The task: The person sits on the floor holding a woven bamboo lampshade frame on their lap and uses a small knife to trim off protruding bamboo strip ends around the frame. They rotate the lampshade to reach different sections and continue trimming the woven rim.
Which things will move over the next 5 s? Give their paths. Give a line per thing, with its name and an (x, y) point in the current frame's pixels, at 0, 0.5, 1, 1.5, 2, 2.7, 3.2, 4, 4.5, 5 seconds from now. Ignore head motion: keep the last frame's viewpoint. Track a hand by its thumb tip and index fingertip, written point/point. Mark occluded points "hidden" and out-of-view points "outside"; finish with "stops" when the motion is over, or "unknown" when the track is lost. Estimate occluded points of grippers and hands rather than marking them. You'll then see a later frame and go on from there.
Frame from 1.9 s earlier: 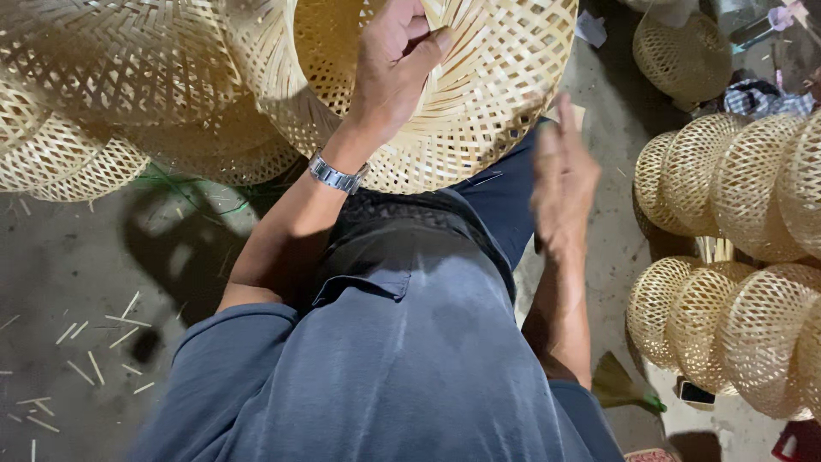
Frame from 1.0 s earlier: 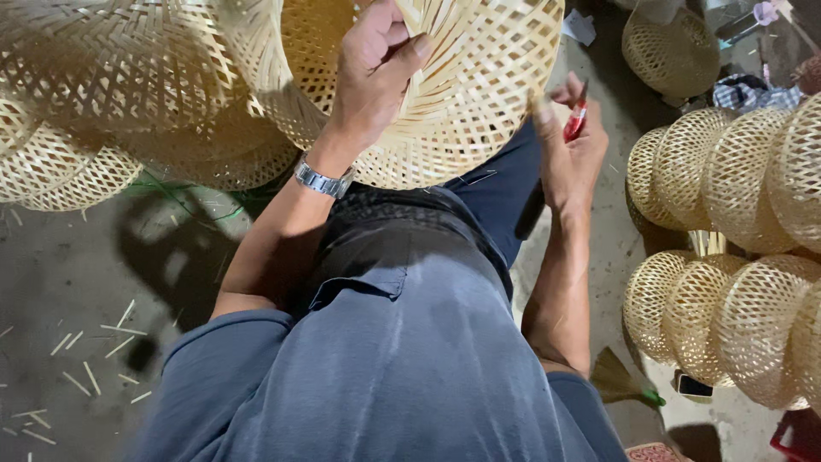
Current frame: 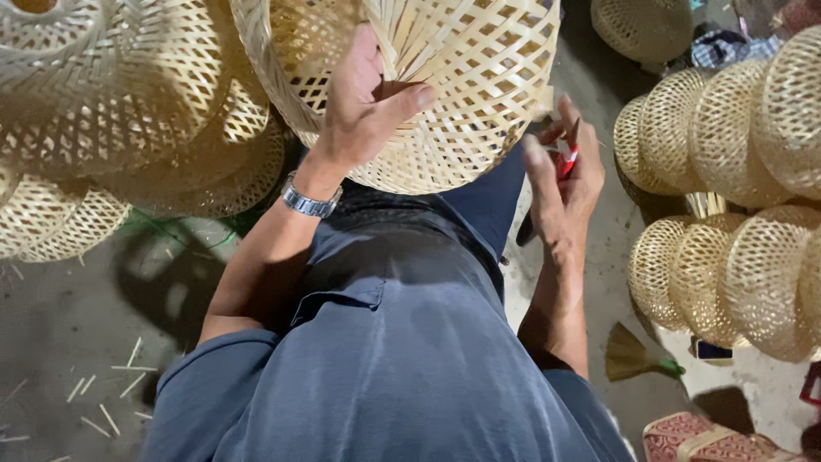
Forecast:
woven bamboo lampshade: (400, 67) (410, 71) (415, 69) (423, 45) (439, 23) (415, 22) (411, 13) (411, 8) (385, 40) (359, 70)
small knife with red collar: (564, 163) (555, 140) (574, 129) (529, 151) (574, 153) (558, 147) (561, 99) (564, 91) (541, 132) (536, 147)
left hand: (429, 93)/(419, 25) (440, 116)/(434, 39) (437, 98)/(431, 27) outside outside outside outside outside (432, 26)/(396, 2) (385, 114)/(389, 76)
right hand: (532, 151)/(561, 110) (512, 117)/(531, 84) (525, 126)/(553, 82) (485, 137)/(537, 87) (537, 118)/(565, 97) (536, 119)/(527, 112) (546, 103)/(603, 46) (537, 94)/(625, 1) (475, 144)/(549, 71) (474, 168)/(516, 82)

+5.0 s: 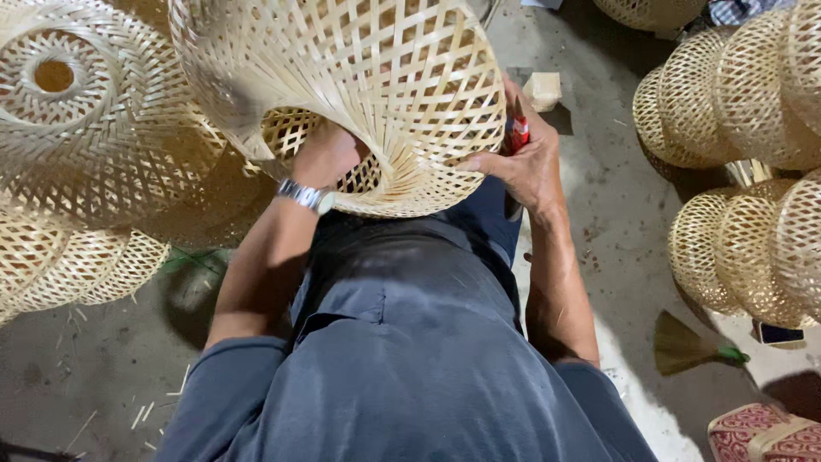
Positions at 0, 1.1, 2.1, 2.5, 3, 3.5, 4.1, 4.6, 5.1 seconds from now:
woven bamboo lampshade: (340, 87) (341, 88) (343, 92) (365, 96) (368, 84) (343, 53) (337, 33) (347, 34) (340, 25)
small knife with red collar: (520, 135) (517, 136) (519, 134) (523, 132) (527, 135) (520, 127) (508, 107) (510, 130) (511, 107)
left hand: (376, 125)/(375, 89) (371, 79)/(396, 48) (385, 116)/(375, 85) (302, 152)/(311, 137) (309, 104)/(346, 86) (371, 14)/(367, 4) outside outside outside
right hand: (458, 164)/(491, 73) (462, 165)/(496, 76) (459, 163)/(493, 69) (465, 150)/(502, 73) (470, 152)/(503, 76) (542, 122)/(533, 94) (514, 92)/(511, 63) (524, 102)/(506, 91) (474, 101)/(499, 52)

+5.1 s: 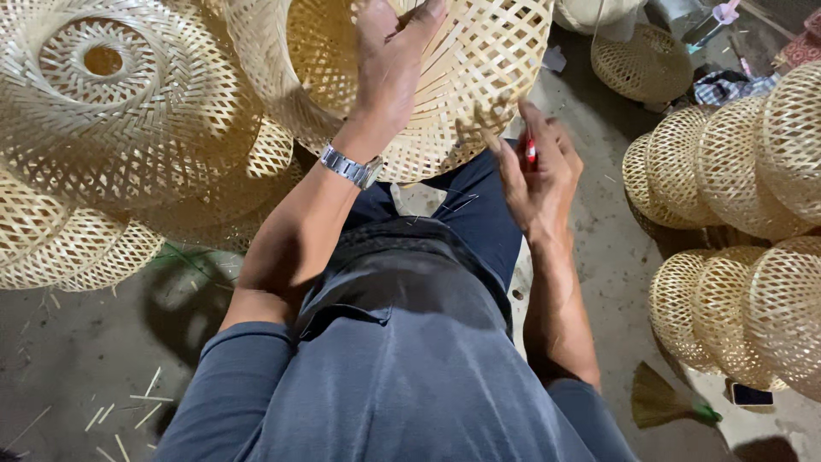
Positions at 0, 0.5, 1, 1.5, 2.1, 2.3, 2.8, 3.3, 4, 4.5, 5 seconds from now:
woven bamboo lampshade: (391, 62) (392, 62) (393, 39) outside (439, 36) outside outside outside (413, 22) (424, 58) (424, 66)
small knife with red collar: (530, 150) (529, 128) (533, 114) (507, 98) (512, 196) (515, 183) (509, 185) (503, 198) (501, 202) (574, 154) (579, 136)
left hand: (439, 5)/(443, 15) (445, 17)/outside (452, 29)/(439, 29) (439, 9)/(409, 20) outside/(472, 27) (486, 5)/(464, 29) (493, 30)/outside (504, 90)/(509, 45) outside/(410, 30) outside/(447, 12) outside/(474, 1)
right hand: (497, 142)/(524, 103) (477, 118)/(504, 93) (488, 102)/(518, 88) (462, 85)/(481, 81) (549, 134)/(529, 135) (525, 153)/(518, 153) (523, 144)/(498, 149) (531, 155)/(499, 162) (513, 165)/(489, 172) (543, 139)/(556, 117) (519, 115)/(553, 102)

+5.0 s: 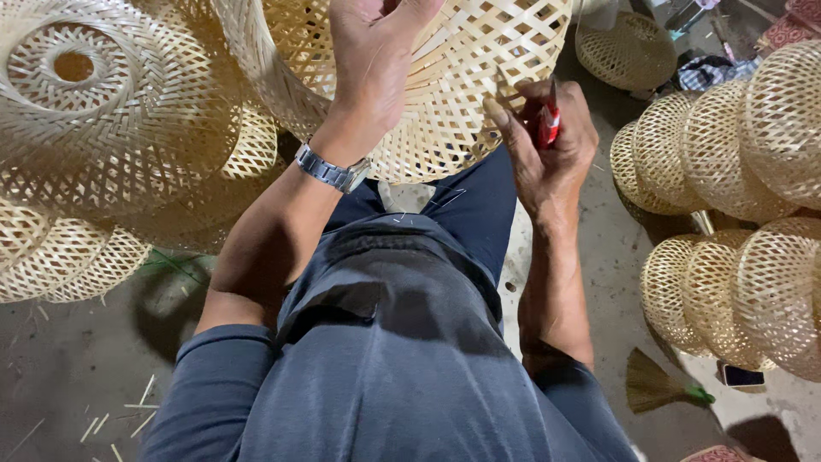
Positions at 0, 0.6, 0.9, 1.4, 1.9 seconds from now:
woven bamboo lampshade: (391, 62) (396, 61) (397, 60) (401, 56) (407, 68)
small knife with red collar: (548, 127) (565, 131) (557, 130) (550, 129) (584, 138)
left hand: outside (429, 10)/outside (429, 14)/outside (440, 33)/outside (433, 17)/(408, 37)
right hand: (489, 108)/(522, 94) (533, 114)/(542, 91) (523, 109)/(537, 90) (512, 108)/(531, 84) (547, 116)/(552, 92)

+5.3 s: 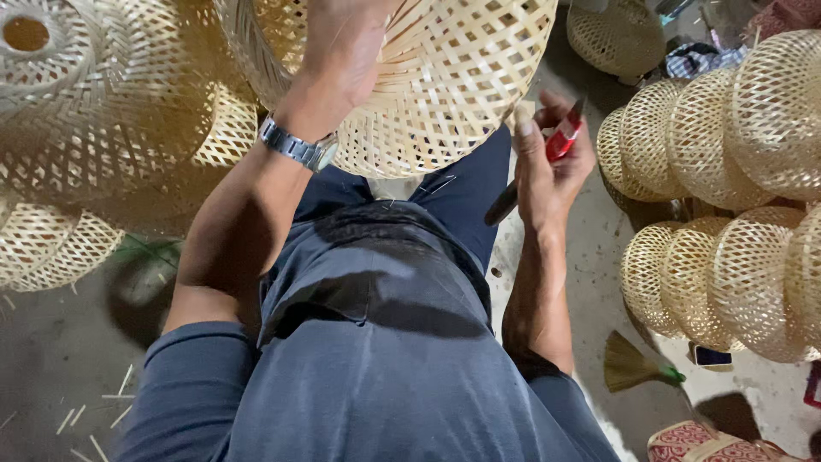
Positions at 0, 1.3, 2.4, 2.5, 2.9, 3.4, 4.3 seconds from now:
woven bamboo lampshade: (389, 62) (363, 35) (326, 23) (322, 23) (306, 18) (291, 16) (314, 34)
small knife with red collar: (559, 142) (519, 113) (523, 117) (524, 117) (522, 115) (518, 112) (513, 107)
left hand: outside (406, 14)/outside (428, 31)/outside (429, 36)/outside (437, 43)/outside (440, 46)/outside (400, 5)/outside
right hand: (525, 118)/(544, 95) (510, 112)/(547, 58) (490, 116)/(577, 36) (493, 117)/(585, 36) (489, 115)/(583, 35) (485, 113)/(572, 27) (488, 105)/(530, 38)

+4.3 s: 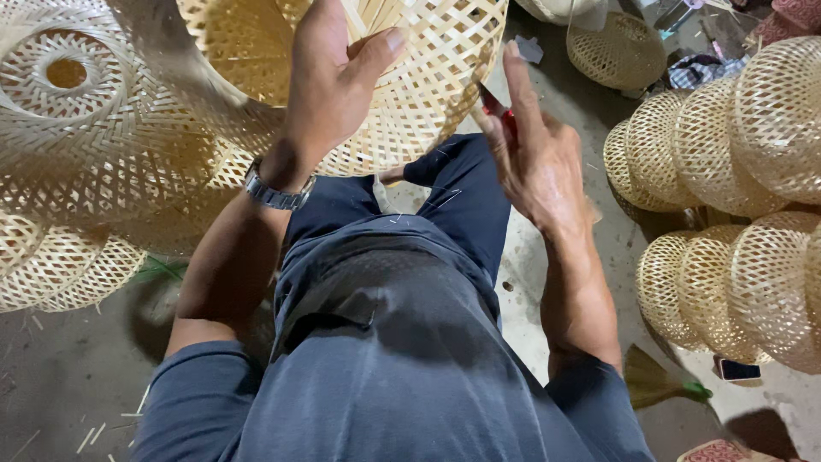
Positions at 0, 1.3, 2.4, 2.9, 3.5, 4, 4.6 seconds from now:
woven bamboo lampshade: (321, 62) (340, 62) (363, 60) (367, 63) (370, 54) (371, 58) (371, 63)
small knife with red collar: (507, 119) (608, 73) (526, 143) (500, 151) (537, 121) (549, 129) (520, 124)
left hand: (398, 33)/outside (390, 33)/(364, 33) (401, 3)/outside (407, 6)/outside (404, 38)/(401, 3) unknown
right hand: (483, 118)/(518, 56) (609, 67)/(639, 22) (475, 120)/(507, 91) (449, 126)/(479, 110) (481, 99)/(508, 81) (523, 109)/(528, 95) (474, 111)/(499, 85)

